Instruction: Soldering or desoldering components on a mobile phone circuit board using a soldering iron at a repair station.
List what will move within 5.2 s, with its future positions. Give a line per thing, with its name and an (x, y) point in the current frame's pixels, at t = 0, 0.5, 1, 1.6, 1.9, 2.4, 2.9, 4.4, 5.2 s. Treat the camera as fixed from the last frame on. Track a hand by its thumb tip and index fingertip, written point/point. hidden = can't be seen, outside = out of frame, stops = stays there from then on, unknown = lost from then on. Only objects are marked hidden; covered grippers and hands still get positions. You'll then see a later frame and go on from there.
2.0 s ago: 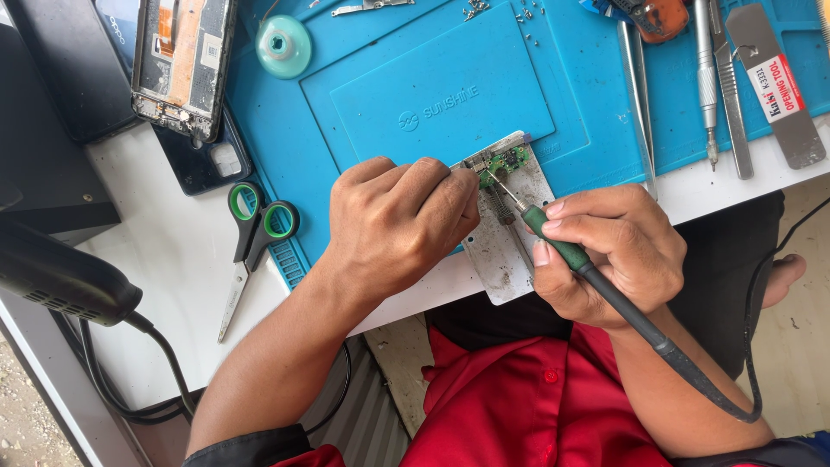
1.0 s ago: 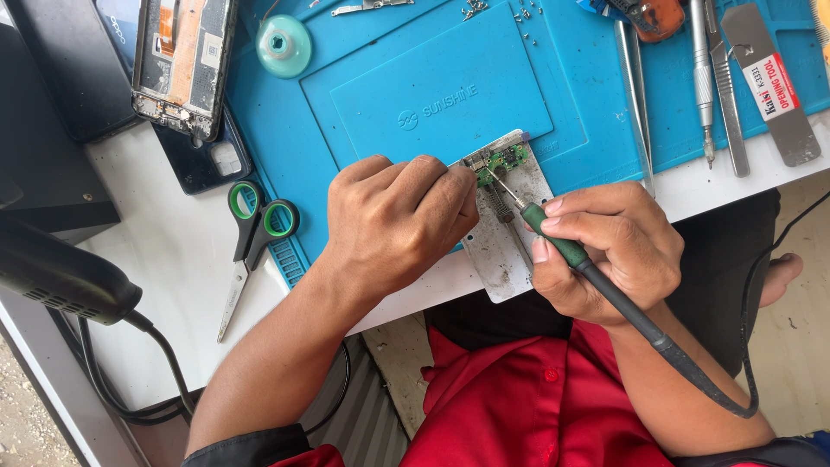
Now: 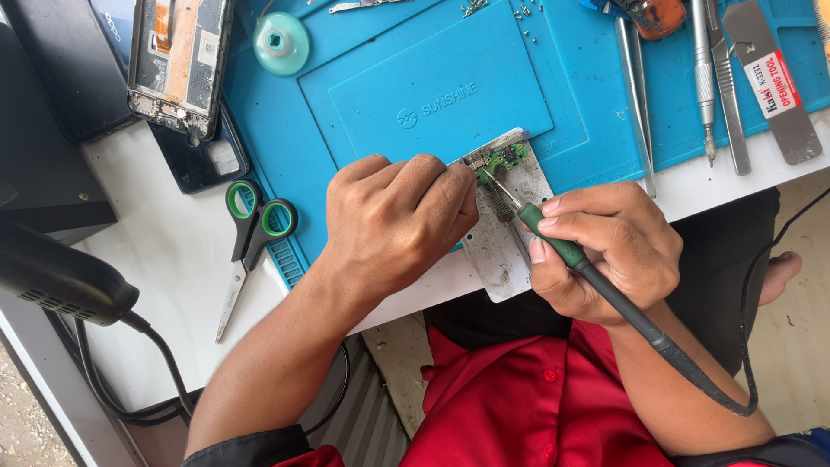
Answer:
green and black soldering iron: (584, 267) (583, 267) (581, 266) (581, 266) (581, 266) (580, 265) (579, 267) (594, 261) (621, 167)
left hand: (444, 169)/(443, 204) (444, 167)/(444, 204) (448, 166)/(447, 198) (447, 165)/(448, 196) (455, 165)/(452, 192) (435, 150)/(436, 173) (431, 148)/(433, 168) (429, 149)/(433, 170) (403, 148)/(419, 166)
right hand: (540, 236)/(546, 223) (541, 236)/(547, 222) (540, 238)/(545, 224) (540, 238)/(545, 224) (539, 239)/(544, 222) (539, 236)/(541, 223) (538, 239)/(541, 225) (546, 231)/(552, 226) (580, 145)/(593, 158)

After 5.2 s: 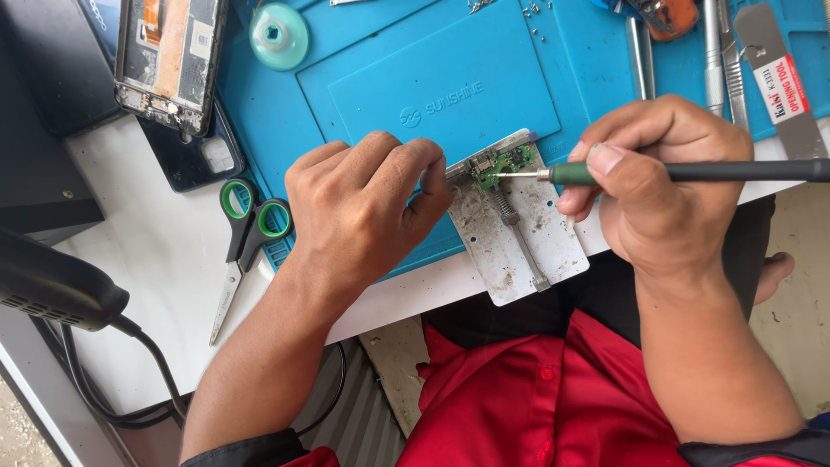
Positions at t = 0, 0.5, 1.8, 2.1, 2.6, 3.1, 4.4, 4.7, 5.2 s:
green and black soldering iron: (635, 173) (642, 162) (648, 107) (653, 120) (646, 122) (653, 126) (650, 129) stops
right hand: (594, 149)/(606, 163) (584, 134)/(583, 157) (616, 92)/(657, 91) (621, 100)/(673, 98) (607, 107)/(660, 98) (615, 111)/(666, 108) (599, 142)/(646, 109) (601, 135)/(651, 100) (596, 135)/(641, 102)

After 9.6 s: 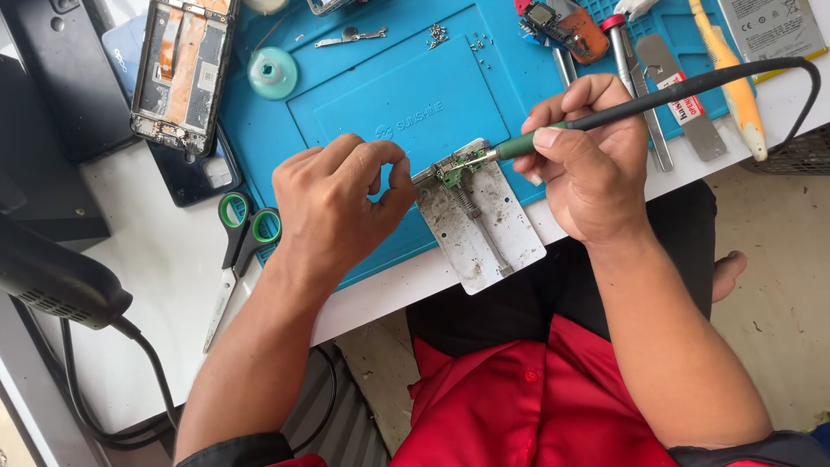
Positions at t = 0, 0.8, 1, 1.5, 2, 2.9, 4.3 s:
green and black soldering iron: (577, 125) (576, 127) (580, 128) (569, 130) (572, 126) (574, 131) outside
left hand: (388, 156)/(400, 167) (384, 159)/(399, 167) (385, 159)/(400, 167) (391, 157)/(401, 168) (392, 156)/(402, 168) (391, 159)/(400, 173) (349, 130)/(348, 134)
right hand: (542, 136)/(569, 107) (542, 136)/(573, 109) (545, 137)/(577, 109) (534, 140)/(561, 113) (537, 134)/(565, 108) (542, 134)/(573, 109) outside

